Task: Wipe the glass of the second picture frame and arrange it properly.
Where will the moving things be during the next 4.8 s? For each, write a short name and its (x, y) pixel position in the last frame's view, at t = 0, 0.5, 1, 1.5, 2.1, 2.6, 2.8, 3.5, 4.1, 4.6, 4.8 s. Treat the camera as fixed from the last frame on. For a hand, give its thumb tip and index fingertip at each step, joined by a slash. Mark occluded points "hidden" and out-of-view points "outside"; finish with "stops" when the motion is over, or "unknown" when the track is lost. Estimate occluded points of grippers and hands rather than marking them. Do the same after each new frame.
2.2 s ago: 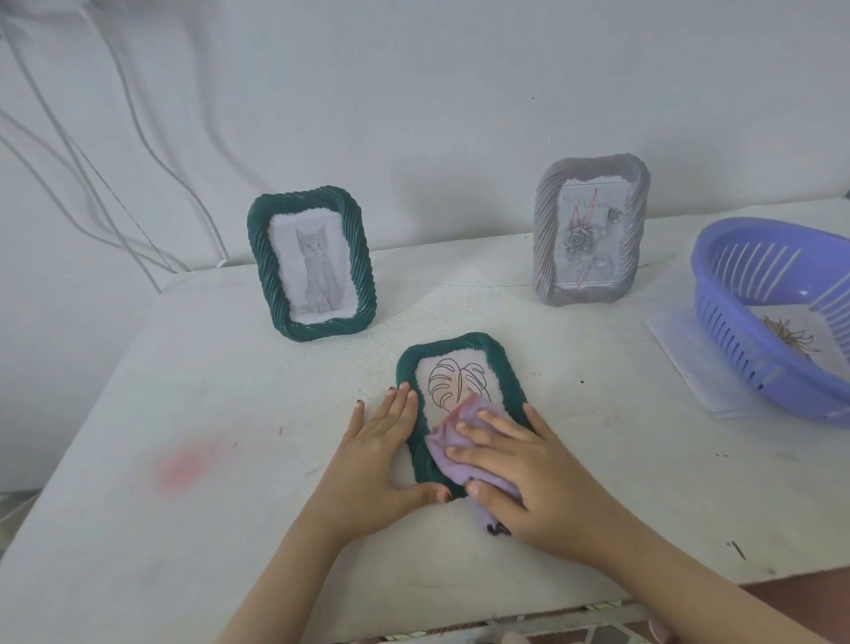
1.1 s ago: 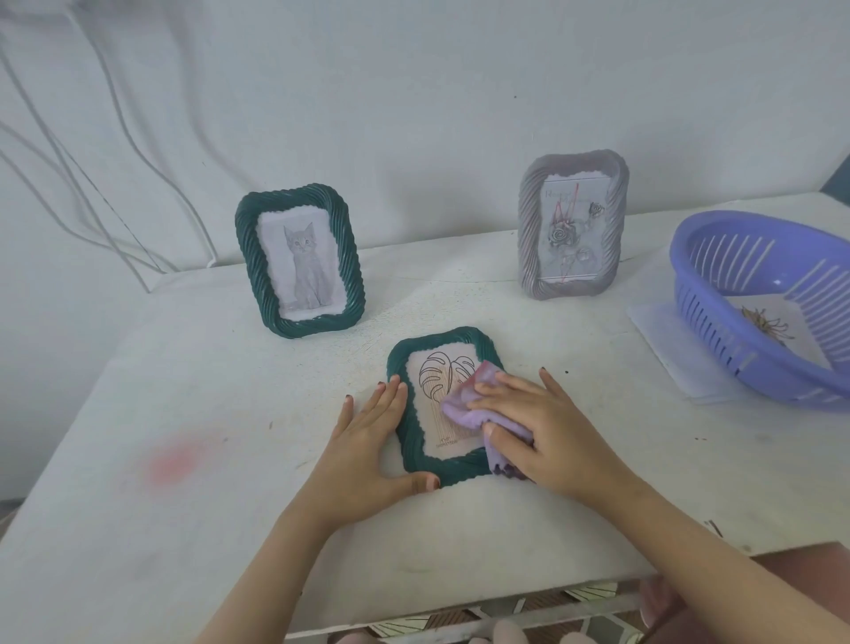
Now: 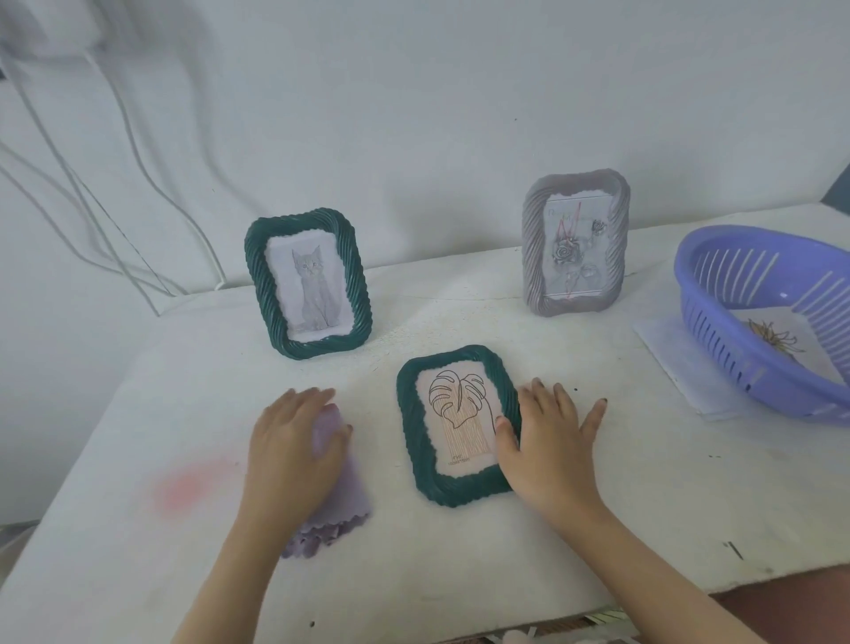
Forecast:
green picture frame with leaf drawing: (461, 424) (469, 408) (472, 375) (472, 336) (463, 248) (451, 237) (451, 244) (446, 252) (450, 261) stops
purple cloth: (332, 489) (286, 472) stops
left hand: (345, 425)/(332, 395) (414, 428)/(405, 370) (409, 402)/(406, 329) (412, 367)/(400, 288) (407, 282)/(402, 209) (392, 273)/(390, 202) (394, 275)/(392, 206) (392, 277)/(389, 209) (408, 282)/(399, 218) (457, 386)/(451, 354) (454, 398)/(455, 383)
right hand: (504, 409)/(518, 376) (512, 396)/(515, 349) (520, 387)/(530, 327) (529, 311)/(530, 257) (517, 211)/(497, 188) (487, 196)/(475, 183) (495, 201)/(476, 188) (497, 206)/(477, 190) (518, 273)/(516, 244) (623, 258)/(636, 218) (613, 268)/(622, 226)

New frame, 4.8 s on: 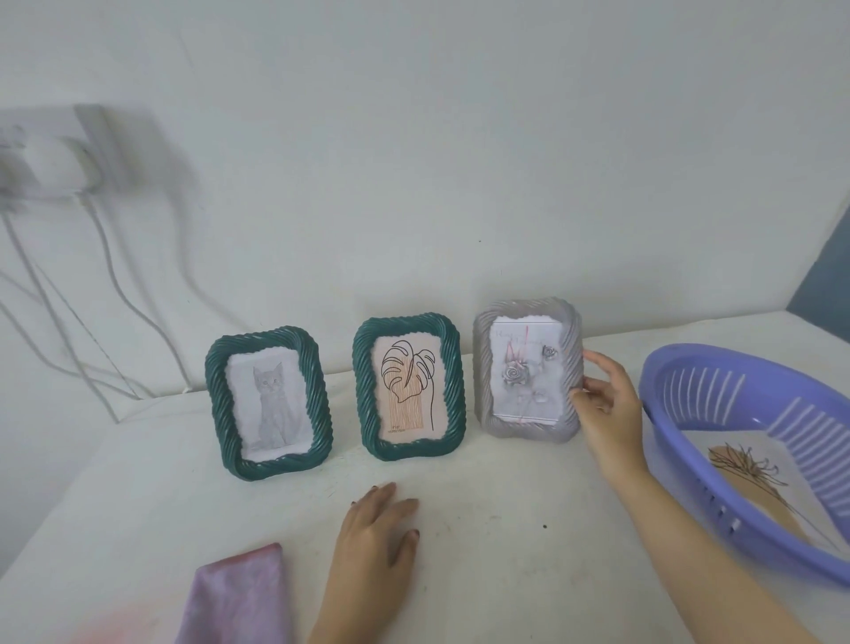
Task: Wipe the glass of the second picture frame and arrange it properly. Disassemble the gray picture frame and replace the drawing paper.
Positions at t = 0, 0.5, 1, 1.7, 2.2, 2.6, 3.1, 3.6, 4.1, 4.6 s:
gray picture frame: (529, 370) (535, 439) (468, 547) (458, 592) (453, 601) stops
brown cardboard frame backing: hidden hidden (472, 553) (456, 592) (454, 606) stops
paper with gray and red sketch: (527, 370) (523, 432) hidden hidden hidden hidden hidden hidden hidden hidden
left hand: (411, 535)/(416, 514) (465, 478)/(466, 433) (413, 507)/(411, 453) (382, 545)/(409, 522) (448, 642)/(404, 499) outside/(402, 497) (448, 641)/(410, 484) outside outside outside
right hand: (576, 391)/(580, 351) (564, 448)/(572, 401) (497, 555)/(490, 482) (516, 579)/(512, 516) (470, 597)/(485, 493) (462, 595)/(475, 489) (456, 587)/(468, 477) outside/(511, 623) outside outside

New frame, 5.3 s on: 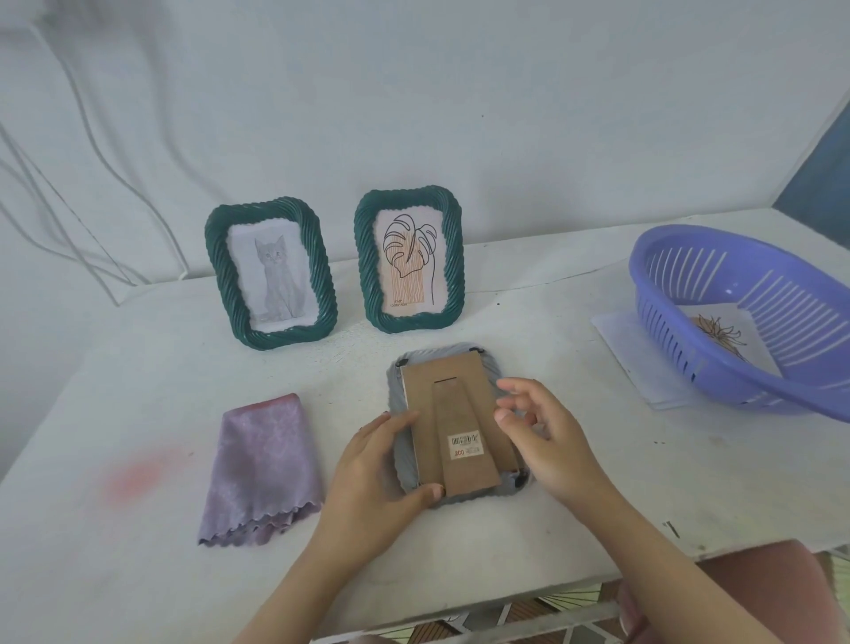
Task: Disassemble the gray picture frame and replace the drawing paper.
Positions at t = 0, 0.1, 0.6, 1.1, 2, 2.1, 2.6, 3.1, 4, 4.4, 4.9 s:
brown cardboard frame backing: (458, 422) (457, 420) (456, 423) (457, 420) (568, 384) (571, 394) (571, 421) stops
paper with gray and red sketch: hidden hidden hidden hidden (459, 418) (459, 418) (459, 418) (455, 417) (529, 366) (586, 333) (664, 351)
purple plastic basket: (744, 319) (744, 319) (744, 319) (744, 319) (744, 319) (744, 319) (744, 319) (744, 319) (744, 319) (777, 317) (789, 305)
left hand: (442, 493)/(422, 411) (442, 495)/(423, 414) (460, 476)/(411, 387) (466, 487)/(421, 385) (466, 488)/(432, 404) (465, 488)/(432, 404) (467, 488)/(431, 405) (469, 490)/(432, 404) (475, 394)/(486, 361) (540, 356)/(546, 328) (637, 364)/(628, 340)
right hand: (498, 409)/(493, 383) (496, 404)/(490, 379) (486, 404)/(483, 374) (484, 390)/(477, 365) (597, 374)/(587, 359) (598, 384)/(589, 371) (536, 392)/(520, 376) (479, 417)/(481, 388) (578, 365)/(566, 349) (722, 349)/(694, 338) (738, 316)/(710, 306)

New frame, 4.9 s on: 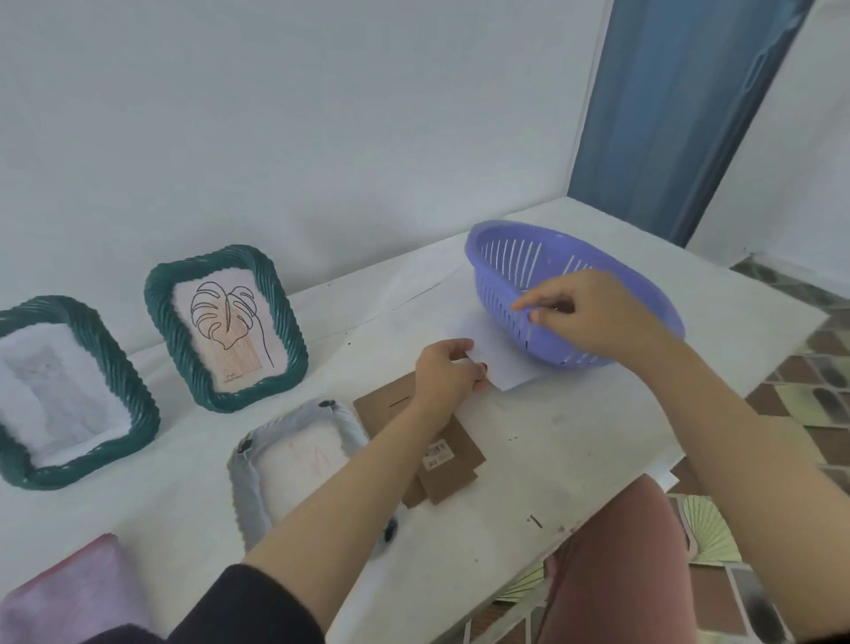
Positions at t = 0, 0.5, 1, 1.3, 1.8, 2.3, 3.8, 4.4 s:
paper with orange flower drawing: (534, 323) (534, 323) (542, 318) (546, 318) (533, 273) (387, 356) (292, 498) (289, 502)
left hand: (479, 370)/(469, 348) (479, 338)/(464, 312) (503, 322)/(483, 285) (500, 325)/(481, 286) (476, 290)/(480, 256) (362, 342)/(352, 304) (279, 523)/(251, 462) (282, 540)/(244, 458)
right hand: (533, 311)/(511, 307) (517, 339)/(497, 333) (564, 345)/(569, 323) (578, 338)/(584, 296) (541, 254)/(554, 210) (406, 357)/(410, 312) (340, 470)/(327, 441) (339, 473)/(324, 445)

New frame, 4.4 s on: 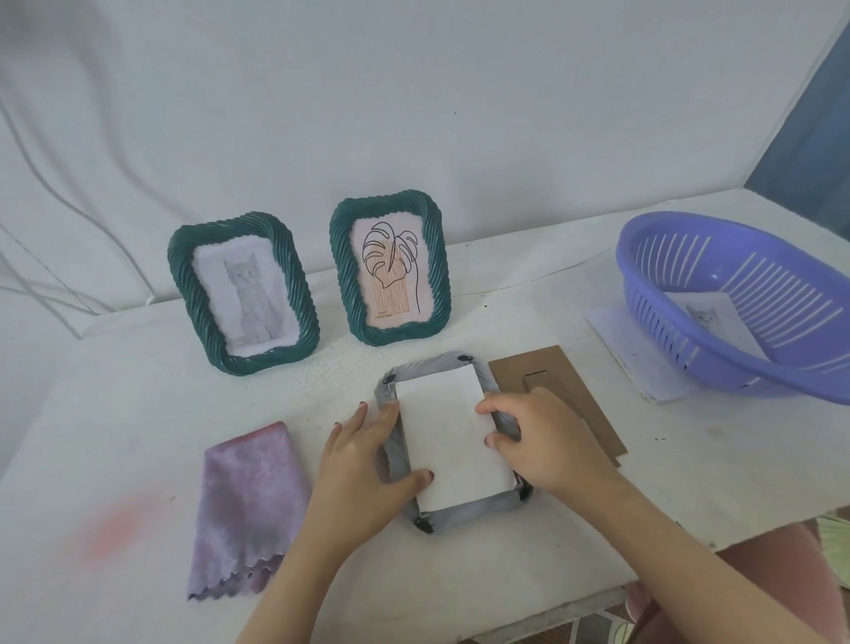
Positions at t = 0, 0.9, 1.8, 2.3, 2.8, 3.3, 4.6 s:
brown cardboard frame backing: (560, 394) (546, 400) (499, 389) (446, 439) (444, 444) (449, 443) (450, 438)
left hand: (430, 469)/(397, 388) (458, 511)/(401, 399) (461, 539)/(400, 399) (460, 540)/(399, 398) (459, 540)/(406, 409) (457, 523)/(408, 407) (412, 406)/(386, 356)
right hand: (482, 424)/(468, 395) (533, 412)/(579, 390) (510, 389)/(515, 340) (458, 434)/(471, 376) (458, 437)/(468, 406) (483, 436)/(469, 411) (452, 396)/(457, 346)

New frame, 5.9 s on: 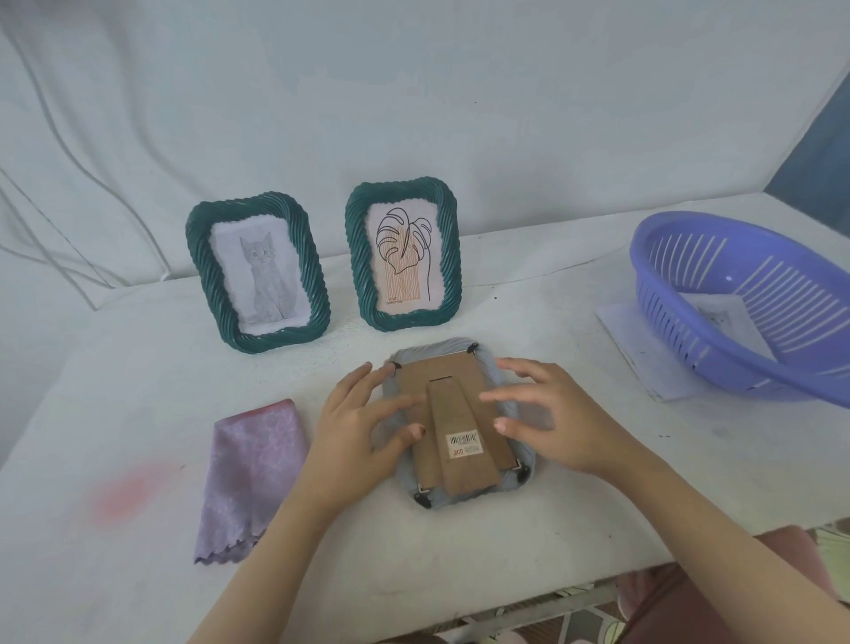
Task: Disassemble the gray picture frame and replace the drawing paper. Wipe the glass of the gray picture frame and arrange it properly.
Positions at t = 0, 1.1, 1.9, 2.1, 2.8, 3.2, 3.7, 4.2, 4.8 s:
purple cloth: (251, 478) (251, 478) (251, 478) (251, 478) (251, 478) (251, 478) (273, 475) (309, 456) (435, 433)
gray picture frame: (456, 422) (456, 422) (452, 425) (454, 422) (431, 395) (432, 436) stops
paper with orange flower drawing: hidden hidden hidden hidden (434, 392) (429, 430) stops
left hand: (420, 423)/(424, 397) (438, 499)/(422, 457) (430, 466)/(426, 446) (434, 425)/(434, 406) (380, 373)/(388, 347) (376, 436)/(371, 423) (231, 473)/(225, 429) (292, 423)/(288, 399) (416, 496)/(375, 389)
right hand: (492, 421)/(474, 393) (508, 476)/(484, 425) (504, 450)/(487, 410) (543, 392)/(528, 370) (532, 395)/(506, 377) (488, 437)/(481, 391) (487, 437)/(473, 389) (474, 426)/(459, 383) (468, 414)/(445, 359)

